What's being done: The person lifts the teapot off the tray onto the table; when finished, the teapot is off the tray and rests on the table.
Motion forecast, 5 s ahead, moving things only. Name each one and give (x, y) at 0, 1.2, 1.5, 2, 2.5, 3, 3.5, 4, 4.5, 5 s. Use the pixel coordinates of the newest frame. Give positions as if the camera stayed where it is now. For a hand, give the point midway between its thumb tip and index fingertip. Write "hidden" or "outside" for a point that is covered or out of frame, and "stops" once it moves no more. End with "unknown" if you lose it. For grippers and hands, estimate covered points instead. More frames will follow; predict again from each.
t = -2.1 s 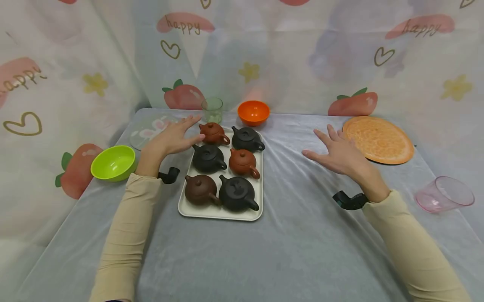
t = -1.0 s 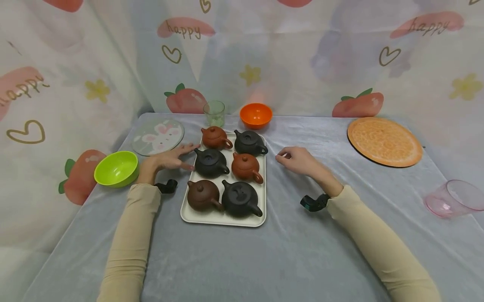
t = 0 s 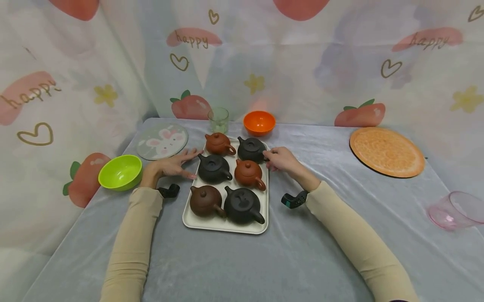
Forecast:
small black teapot: (251, 150) (255, 148) (263, 140) (286, 130) (295, 133) stops
right hand: (266, 157) (268, 155) (278, 148) (300, 137) (308, 139) (309, 143) (309, 144) (308, 144) (309, 143) (314, 140)

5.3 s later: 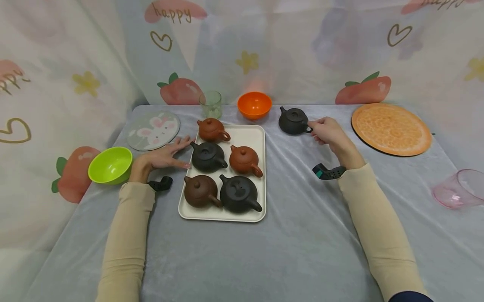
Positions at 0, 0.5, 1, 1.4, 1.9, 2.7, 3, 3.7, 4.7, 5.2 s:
red clay teapot: (244, 159) (244, 159) (244, 159) (244, 159) (244, 159) (244, 159) (244, 158) (246, 156) (252, 152) (258, 150)
right hand: (314, 123) (296, 135) (273, 153) (264, 164) (256, 170) (259, 170) (260, 170) (262, 166) (270, 162) (275, 161)

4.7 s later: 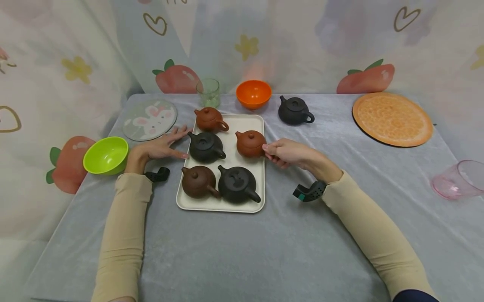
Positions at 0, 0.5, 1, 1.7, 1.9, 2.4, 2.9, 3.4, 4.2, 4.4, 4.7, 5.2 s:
red clay teapot: (251, 143) (257, 141) (265, 138) (275, 135) (278, 135) (285, 135) (291, 134) (295, 134) stops
right hand: (269, 154) (274, 152) (282, 150) (292, 146) (294, 145) (301, 145) (307, 143) stops

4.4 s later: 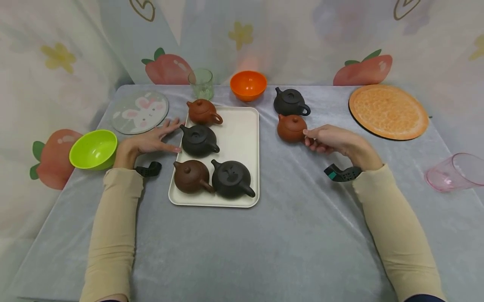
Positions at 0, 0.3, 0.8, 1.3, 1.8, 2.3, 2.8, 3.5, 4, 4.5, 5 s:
right hand: (308, 140) (308, 138) (306, 137) (309, 131) (302, 136) (288, 147) (274, 161) (260, 180) (251, 188) (245, 194) (249, 193)

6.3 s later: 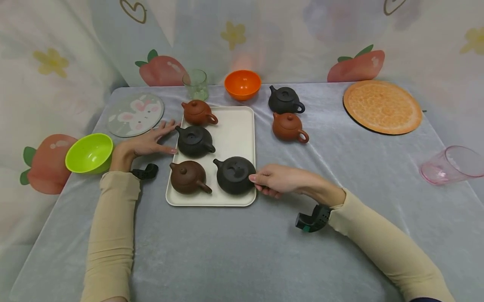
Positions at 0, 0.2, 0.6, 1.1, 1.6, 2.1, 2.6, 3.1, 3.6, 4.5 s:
large black teapot: (236, 174) (240, 170) (256, 166) (271, 164) (284, 162) (295, 165) (295, 167) (279, 178) stops
right hand: (257, 186) (262, 183) (277, 179) (291, 177) (302, 176) (312, 177) (313, 178) (316, 170) (276, 155) (218, 129)

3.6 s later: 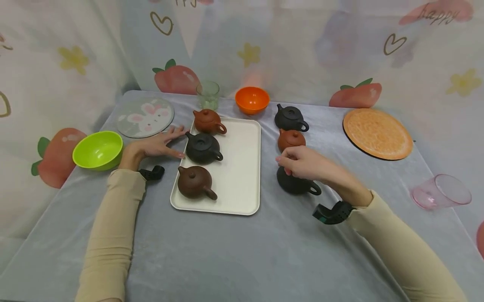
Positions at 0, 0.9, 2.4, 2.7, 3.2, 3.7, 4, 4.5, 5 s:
red clay teapot: (207, 121) (207, 121) (219, 126) (224, 127) (230, 132) (232, 141) (235, 148) (241, 162) (247, 179)
right hand: (283, 165) (228, 137) (231, 132) (236, 134) (245, 140) (250, 148) (255, 156) (263, 173) (273, 190)

